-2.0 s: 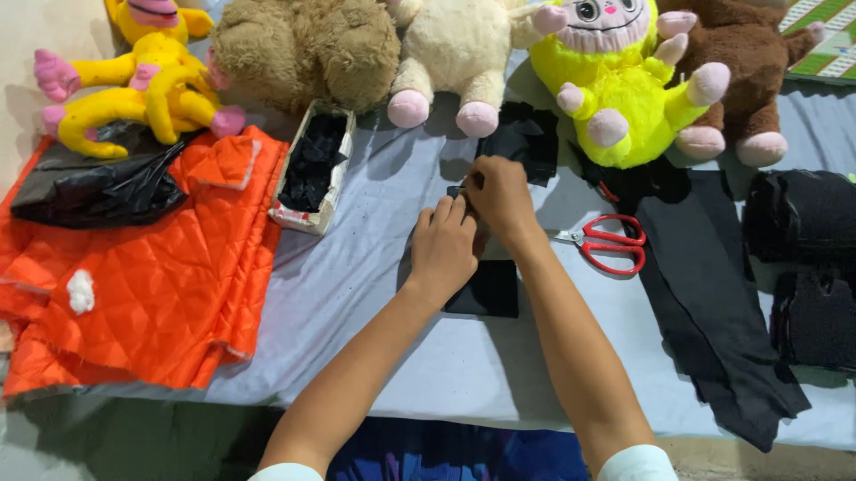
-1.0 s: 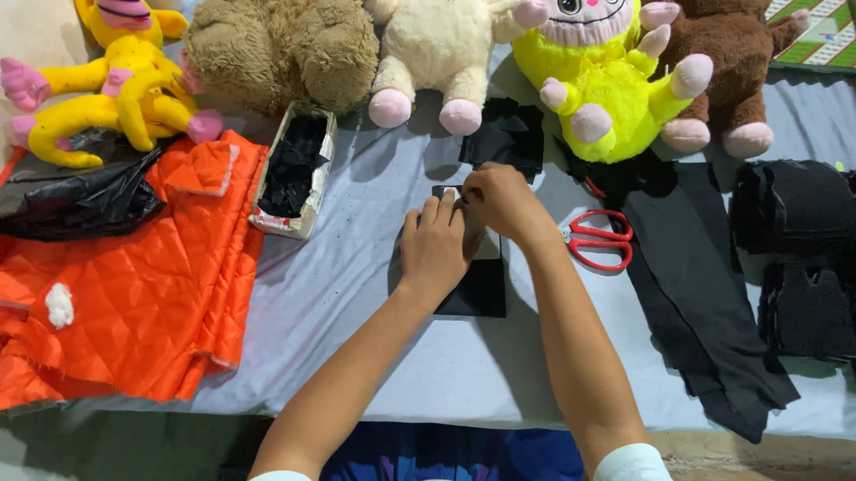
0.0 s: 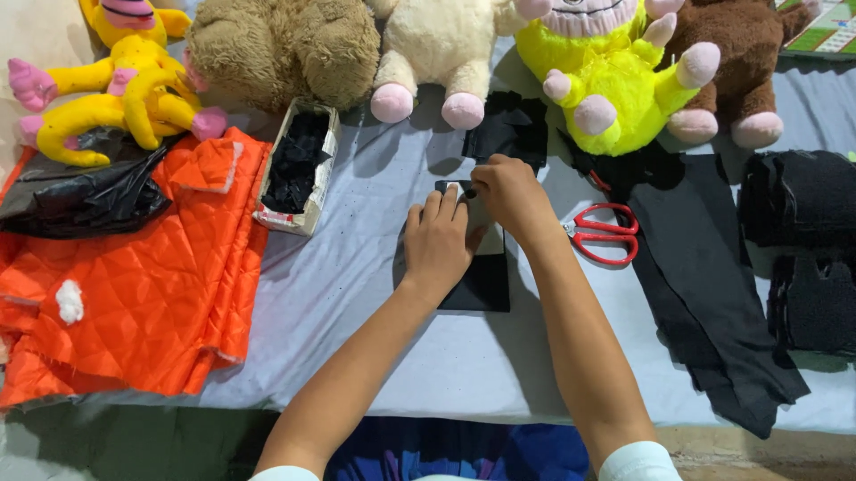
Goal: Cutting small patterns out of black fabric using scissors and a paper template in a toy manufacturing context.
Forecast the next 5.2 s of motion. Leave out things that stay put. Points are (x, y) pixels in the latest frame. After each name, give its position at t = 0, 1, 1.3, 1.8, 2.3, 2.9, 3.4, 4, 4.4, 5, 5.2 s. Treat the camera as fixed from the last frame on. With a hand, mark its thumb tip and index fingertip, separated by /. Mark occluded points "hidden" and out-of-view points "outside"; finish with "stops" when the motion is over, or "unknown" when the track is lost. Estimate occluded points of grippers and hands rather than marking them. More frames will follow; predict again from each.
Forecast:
white paper template: (476, 226) (476, 226) (476, 226) (480, 222) (416, 199) (390, 197) stops
small yellow-green tailor's chalk: hidden hidden hidden hidden (521, 174) (496, 193) (491, 179) (495, 179) (490, 182) (469, 209) (467, 205)
left hand: (482, 227)/(461, 210) (475, 234)/(462, 212) (486, 227)/(462, 210) (482, 230)/(465, 202) (414, 206)/(405, 179) (477, 229)/(461, 181) (484, 231)/(460, 183) (485, 230)/(461, 183) (484, 231)/(460, 182) (468, 212)/(477, 192) (466, 208)/(468, 204)
right hand: (483, 185)/(472, 180) (484, 175)/(477, 174) (481, 178)/(478, 177) (496, 173)/(489, 166) (528, 171)/(522, 169) (492, 190)/(484, 183) (500, 177)/(495, 173) (506, 175)/(497, 172) (499, 178)/(491, 176) (470, 206)/(468, 200) (472, 207)/(471, 198)

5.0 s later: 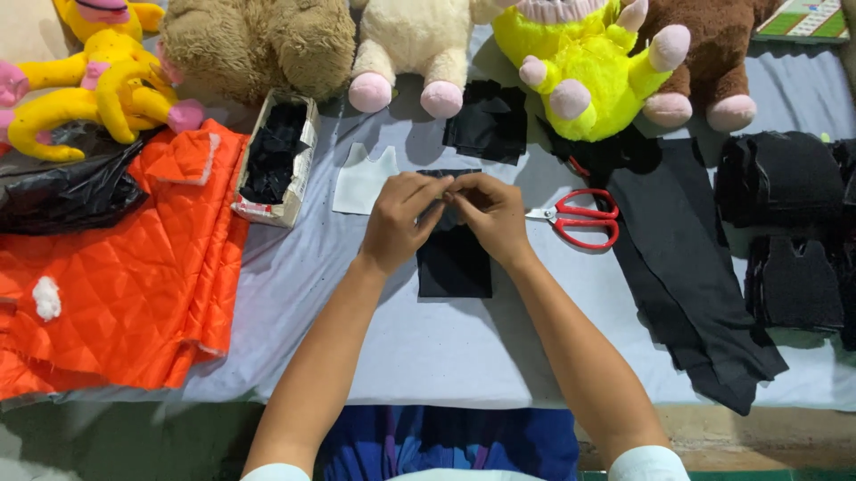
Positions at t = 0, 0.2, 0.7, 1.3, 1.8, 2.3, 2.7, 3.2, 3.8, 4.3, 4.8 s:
small yellow-green tailor's chalk: (447, 195) (444, 191) (356, 162) stops
red-handled scissors: (562, 216) (562, 216) (554, 217) (556, 217) (520, 187) (509, 189) (512, 177) (512, 172) (529, 198) (537, 222) (525, 238)
chalk-marked black fabric piece: (453, 242) (453, 242) (453, 242) (450, 234) (446, 236) (455, 232) (463, 233) (450, 243) (432, 232) stops
left hand: (449, 200)/(456, 179) (445, 195)/(447, 192) (366, 166)/(358, 153) (439, 199)/(425, 172) (434, 174)/(431, 165) (430, 184)/(433, 151) (467, 232)/(443, 156) (461, 227)/(472, 182) (447, 206)/(440, 167) (457, 194)/(446, 151) (454, 202)/(445, 145)
right hand: (451, 194)/(448, 188) (453, 195)/(451, 186) (565, 211)/(563, 195) (571, 239)/(564, 200) (523, 190)/(510, 164) (474, 199)/(495, 181) (480, 192)/(502, 175) (485, 179)/(492, 163) (515, 212)/(505, 183) (516, 229)/(487, 204) (514, 240)/(489, 242)

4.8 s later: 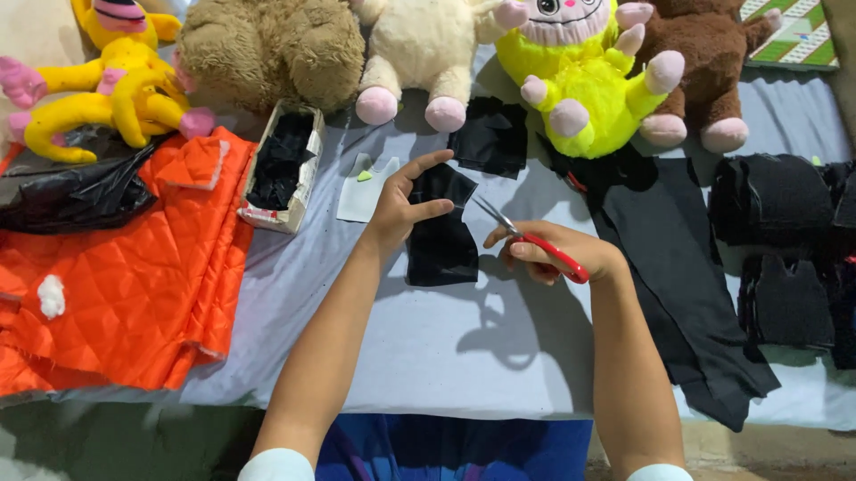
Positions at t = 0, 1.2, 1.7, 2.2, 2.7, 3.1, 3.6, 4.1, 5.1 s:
red-handled scissors: (524, 239) (510, 249) (509, 250) (509, 249) (508, 248) (513, 243) (513, 168) (535, 190) (504, 234)
chalk-marked black fabric piece: (441, 227) (452, 225) (452, 225) (453, 224) (452, 224) (448, 219) (450, 207) (443, 224) (452, 222)
left hand: (457, 208)/(449, 154) (468, 238)/(471, 166) (467, 238)/(468, 165) (468, 238)/(468, 162) (467, 237)/(467, 161) (461, 231)/(458, 153) (464, 210)/(456, 153) (436, 178)/(451, 157) (465, 234)/(473, 171)
right hand: (514, 246)/(490, 248) (492, 263)/(500, 271) (490, 265)/(502, 272) (491, 268)/(499, 271) (491, 267)/(498, 271) (493, 261)/(506, 265) (485, 168)/(494, 171) (512, 198)/(516, 207) (486, 256)/(497, 253)

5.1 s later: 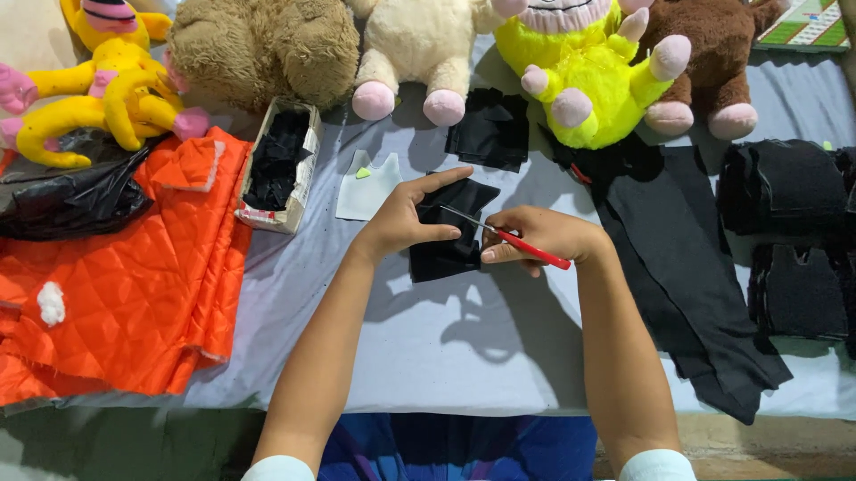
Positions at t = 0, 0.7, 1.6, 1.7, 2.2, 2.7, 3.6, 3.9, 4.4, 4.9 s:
red-handled scissors: (504, 235) (500, 235) (498, 235) (500, 236) (500, 236) (500, 235) (536, 173) (536, 172) (544, 189) (522, 236)
chalk-marked black fabric piece: (451, 224) (452, 226) (452, 226) (452, 225) (452, 226) (451, 225) (457, 207) (455, 208) (448, 221) (449, 220)
left hand: (464, 236)/(471, 171) (465, 240)/(471, 171) (464, 241)/(470, 170) (464, 242)/(469, 172) (463, 242)/(469, 170) (462, 242)/(467, 169) (453, 185)/(460, 151) (452, 187)/(462, 159) (450, 200)/(451, 150) (453, 219)/(462, 166)
right hand: (486, 259)/(498, 255) (480, 257)/(494, 255) (479, 256)/(499, 258) (480, 257)/(498, 260) (481, 257)/(500, 259) (484, 257)/(501, 260) (507, 171)/(513, 173) (509, 169)/(515, 170) (517, 190)/(523, 196) (500, 252)/(522, 258)

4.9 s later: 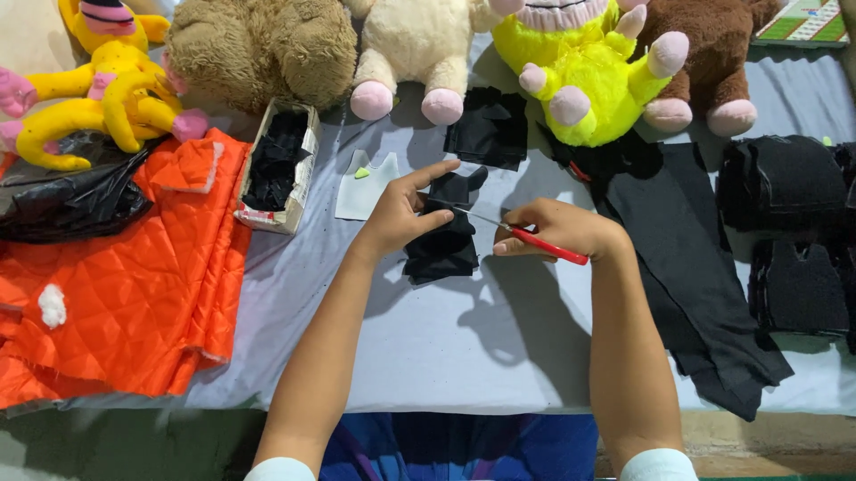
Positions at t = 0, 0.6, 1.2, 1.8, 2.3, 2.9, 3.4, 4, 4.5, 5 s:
red-handled scissors: (518, 232) (496, 232) (497, 233) (497, 235) (516, 222) (498, 193) (499, 193) (514, 201) (508, 184) (498, 186)
chalk-marked black fabric piece: (445, 218) (451, 217) (452, 218) (453, 219) (443, 178) (438, 206) (443, 207) (475, 236) (444, 202) (445, 185)
left hand: (449, 216)/(457, 163) (457, 226)/(466, 168) (458, 227)/(465, 169) (455, 230)/(467, 169) (445, 199)/(443, 148) (435, 199)/(436, 162) (438, 202)/(447, 156) (463, 236)/(477, 222) (440, 190)/(453, 191) (443, 152)/(464, 157)
right hand: (496, 249)/(518, 255) (477, 247)/(494, 250) (480, 250)/(496, 251) (483, 253)/(495, 254) (495, 240)/(499, 241) (475, 194)/(466, 190) (473, 194)/(469, 193) (491, 215)/(485, 204) (499, 174)/(476, 184) (478, 183)/(476, 186)

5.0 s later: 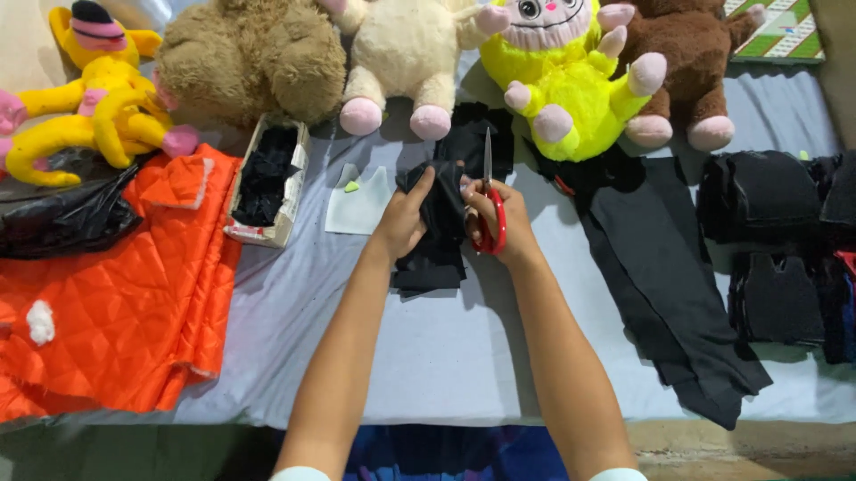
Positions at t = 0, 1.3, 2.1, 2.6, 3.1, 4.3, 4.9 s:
red-handled scissors: (490, 195) (490, 204) (466, 229) (457, 228) (458, 227) stops
chalk-marked black fabric piece: (437, 195) (422, 188) (405, 169) (404, 166) (411, 167) stops
left hand: (436, 162)/(456, 167) (421, 171)/(419, 149) (415, 169)/(396, 131) (420, 177)/(388, 129) (432, 181)/(392, 129) (441, 183)/(392, 128) (440, 180)/(385, 122)
right hand: (470, 192)/(468, 195) (479, 190)/(464, 203) (452, 226)/(433, 234) (439, 232)/(427, 231) (437, 232)/(429, 226) (444, 219)/(432, 230) (444, 219)/(443, 239)

